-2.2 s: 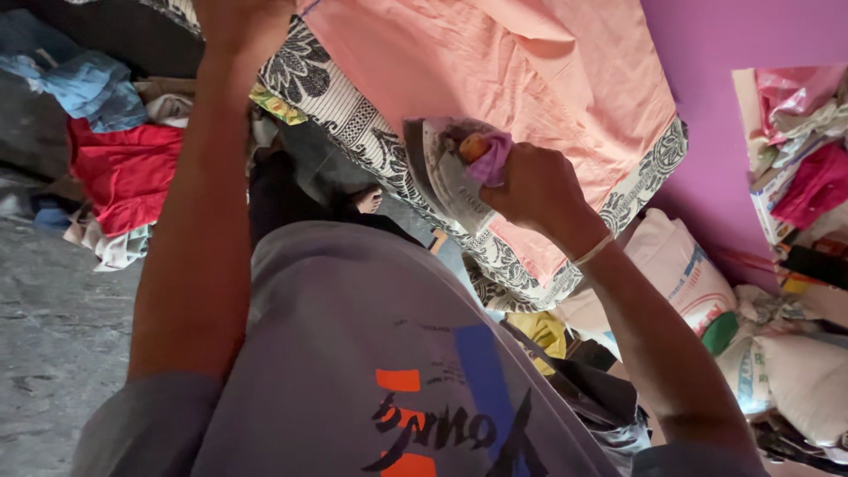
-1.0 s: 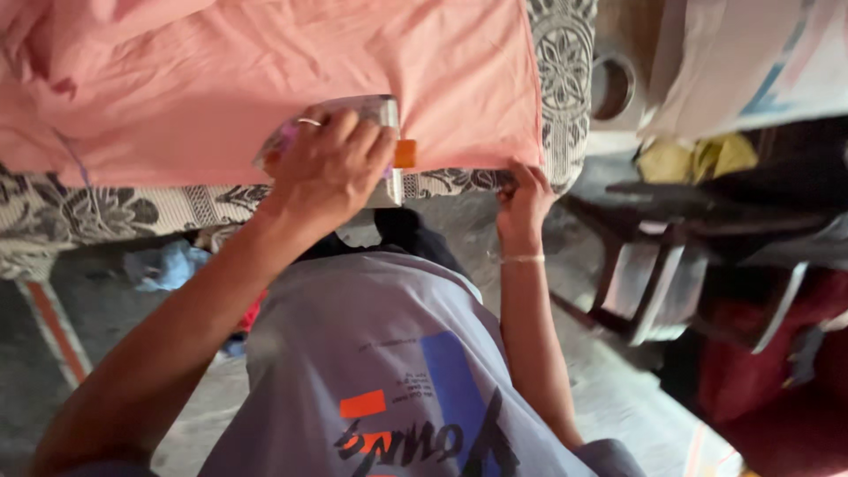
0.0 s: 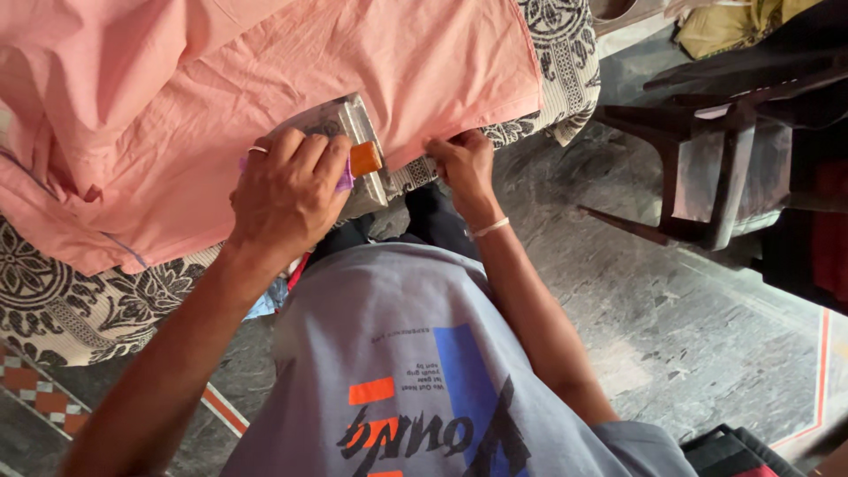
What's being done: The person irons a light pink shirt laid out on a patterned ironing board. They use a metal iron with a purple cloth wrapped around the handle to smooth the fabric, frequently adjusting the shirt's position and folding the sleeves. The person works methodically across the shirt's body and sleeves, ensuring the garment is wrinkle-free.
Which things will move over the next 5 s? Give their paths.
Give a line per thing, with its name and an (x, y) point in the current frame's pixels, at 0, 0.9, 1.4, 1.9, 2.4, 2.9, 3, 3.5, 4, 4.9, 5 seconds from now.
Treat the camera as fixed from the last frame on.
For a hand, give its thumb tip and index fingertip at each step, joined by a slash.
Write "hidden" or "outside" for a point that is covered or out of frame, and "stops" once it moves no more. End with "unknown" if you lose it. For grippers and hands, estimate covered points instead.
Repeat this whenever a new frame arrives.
metal iron with purple cloth on handle: (329, 155) (349, 134) (360, 132) (364, 132) (381, 124) (407, 121) (408, 121) (415, 127) (422, 131) (433, 133) (433, 137)
light pink shirt: (252, 86) (218, 70) (224, 48) (228, 35) (227, 27) (217, 41) (218, 38) (220, 27) (232, 33) (239, 47) (245, 47)
left hand: (349, 182)/(344, 143) (372, 158)/(374, 114) (366, 150)/(372, 118) (363, 150)/(372, 121) (388, 141)/(397, 104) (419, 144)/(424, 80) (421, 146)/(423, 73) (423, 149)/(417, 68) (415, 137)/(420, 87) (431, 134)/(433, 95) (429, 136)/(432, 100)
right hand: (426, 140)/(431, 147) (476, 111)/(476, 120) (484, 110)/(484, 122) (484, 111)/(484, 122) (483, 109)/(484, 121) (499, 98)/(497, 106) (500, 95)/(498, 103) (499, 80)/(504, 84) (478, 106)/(488, 100) (503, 101)/(505, 110) (503, 103)/(506, 111)

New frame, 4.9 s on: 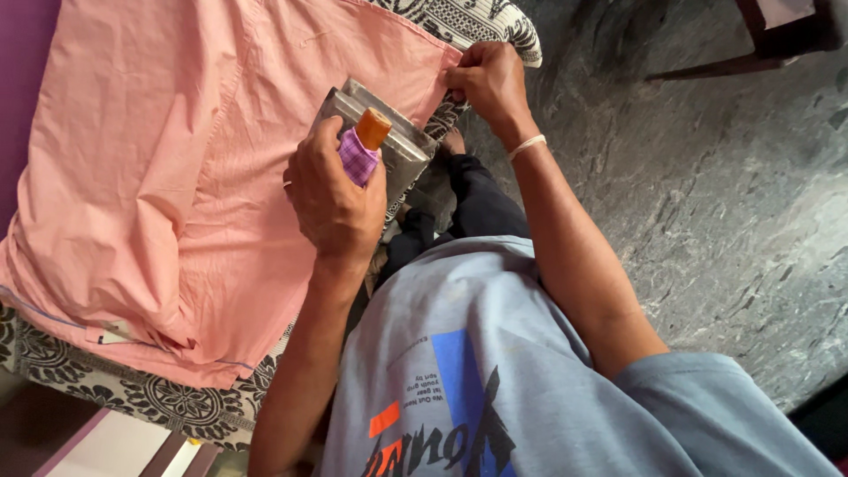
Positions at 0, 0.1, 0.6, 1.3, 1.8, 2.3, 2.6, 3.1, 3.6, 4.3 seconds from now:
metal iron with purple cloth on handle: (363, 150) (365, 152) (368, 145) (380, 121) (326, 167) (399, 143) (395, 142) (387, 151) (370, 159) (330, 197)
light pink shirt: (212, 166) (216, 163) (219, 168) (215, 211) (215, 211) (215, 211) (215, 211) (215, 211) (245, 189) (243, 176)
left hand: (368, 149)/(332, 121) (368, 152)/(335, 126) (376, 140)/(337, 112) (404, 120)/(348, 62) (304, 231)/(260, 215) (311, 245)/(257, 248) (284, 288)/(235, 300) (260, 313)/(226, 341) (260, 309)/(259, 320) (261, 304)/(257, 313)
right hand: (447, 70)/(454, 77) (449, 72)/(457, 77) (447, 78)/(450, 88) outside/(558, 25) (355, 172)/(317, 149) (438, 139)/(413, 118) (436, 135)/(412, 111) (427, 149)/(392, 124) (407, 158)/(365, 134) (351, 195)/(326, 179)

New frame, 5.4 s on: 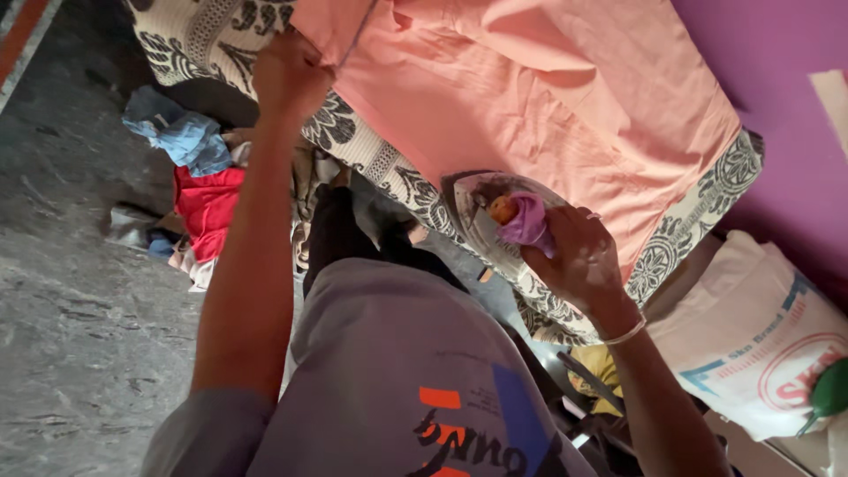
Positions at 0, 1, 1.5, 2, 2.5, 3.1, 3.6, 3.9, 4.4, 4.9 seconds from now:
metal iron with purple cloth on handle: (511, 223) (432, 162) (406, 145) (402, 148) (391, 151) (407, 145) (411, 168) (418, 158) (417, 160) (451, 172)
light pink shirt: (537, 99) (532, 74) (530, 76) (530, 76) (530, 76) (530, 76) (530, 76) (537, 90) (544, 96) (548, 87)
left hand: (329, 68)/(315, 64) (328, 89)/(335, 85) (266, 59)/(277, 53) (277, 212)/(278, 220) (325, 255)/(322, 258) (321, 266)/(320, 271) (276, 143)/(277, 149) (340, 107)/(329, 114) (321, 92)/(324, 113) (327, 95)/(321, 113)
right hand: (525, 244)/(539, 226) (451, 185)/(468, 164) (431, 170)/(444, 144) (428, 178)/(447, 158) (422, 179)/(430, 150) (432, 172)/(443, 147) (434, 200)/(441, 165) (436, 191)/(447, 161) (435, 192)/(437, 152) (465, 198)/(478, 169)

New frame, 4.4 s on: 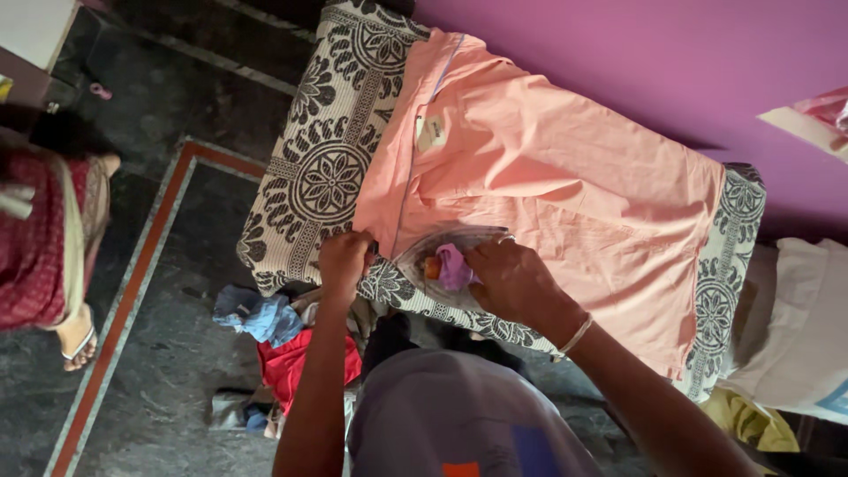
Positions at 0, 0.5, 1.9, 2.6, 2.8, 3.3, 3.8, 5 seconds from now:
metal iron with purple cloth on handle: (453, 266) (482, 268) (528, 259) (536, 247) (546, 245) (492, 194) (553, 211) (544, 199)
left hand: (369, 236)/(374, 250) (374, 236)/(371, 250) (403, 249)/(381, 215) (396, 236)/(355, 213) (426, 244)/(398, 208) (438, 257)/(395, 232) (439, 256)/(393, 234) (426, 250)/(387, 232)
right hand: (474, 287)/(467, 256) (500, 286)/(503, 260) (546, 268)/(555, 244) (560, 255)/(576, 240) (565, 251)/(584, 236) (517, 198)/(530, 179) (576, 215)/(593, 198) (565, 202)/(581, 184)

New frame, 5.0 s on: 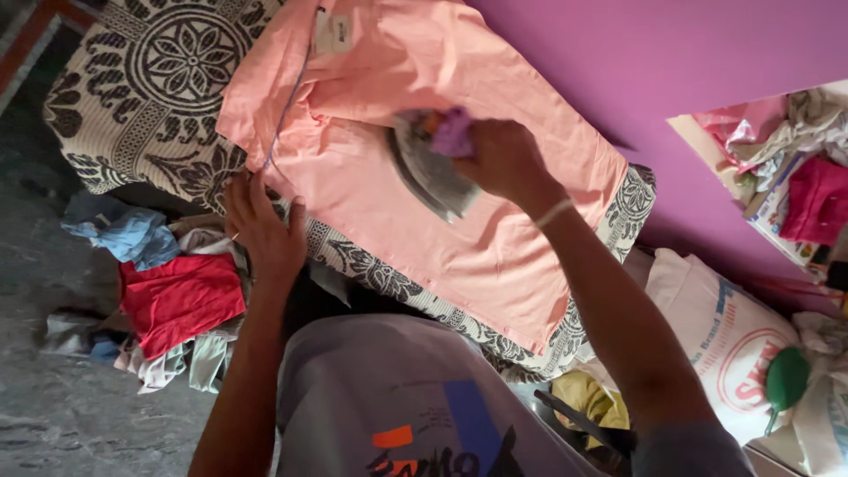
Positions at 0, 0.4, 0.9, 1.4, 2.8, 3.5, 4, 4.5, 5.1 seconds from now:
metal iron with purple cloth on handle: (437, 159) (456, 193) (479, 224) (465, 244) (469, 238) (510, 241) (528, 251) (544, 250) (537, 251)
light pink shirt: (424, 146) (424, 146) (424, 146) (424, 146) (404, 148) (397, 133) stops
left hand: (303, 199)/(256, 172) (303, 199)/(258, 171) (300, 193)/(254, 164) (300, 198)/(262, 167) (463, 259)/(479, 222) (507, 260)/(518, 229) (527, 272)/(540, 242) (548, 265)/(558, 238) (537, 267)/(546, 239)
right hand: (457, 166)/(475, 149) (480, 205)/(499, 190) (496, 238)/(517, 229) (486, 269)/(502, 246) (533, 281)/(538, 286) (509, 293)/(517, 297) (507, 303)/(512, 296) (518, 311)/(515, 310) (489, 325)/(491, 330)

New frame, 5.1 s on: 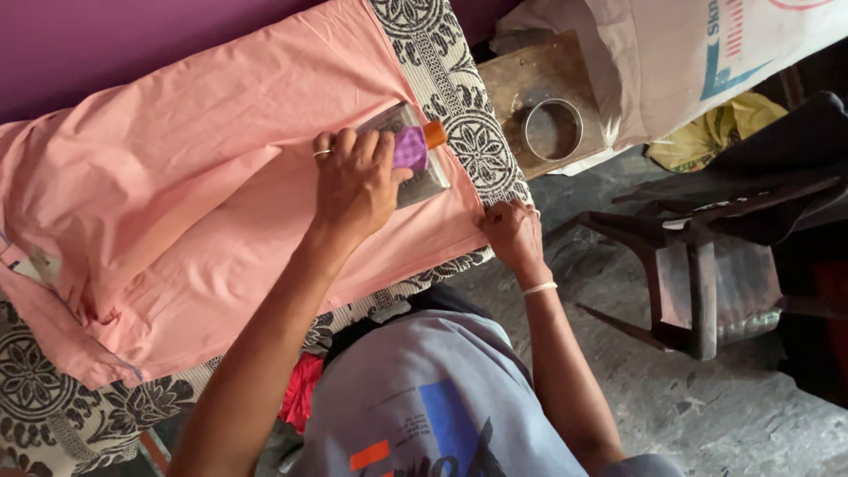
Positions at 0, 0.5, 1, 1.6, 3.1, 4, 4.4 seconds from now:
metal iron with purple cloth on handle: (395, 159) (404, 156) (393, 168) (412, 198) (341, 209) (363, 197) (294, 219)
light pink shirt: (238, 192) (240, 183) (245, 185) (243, 187) (253, 164) stops
left hand: (412, 170)/(390, 139) (423, 166)/(393, 143) (403, 165)/(373, 161) (414, 217)/(408, 193) (321, 226)/(297, 187) (255, 266)/(208, 261) (237, 301)/(200, 314)
right hand: (481, 218)/(489, 219) (490, 216)/(495, 217) (489, 216)/(492, 214) (490, 220)/(492, 215) (463, 185)/(471, 160) (366, 207)/(376, 157) (302, 228)/(294, 177)

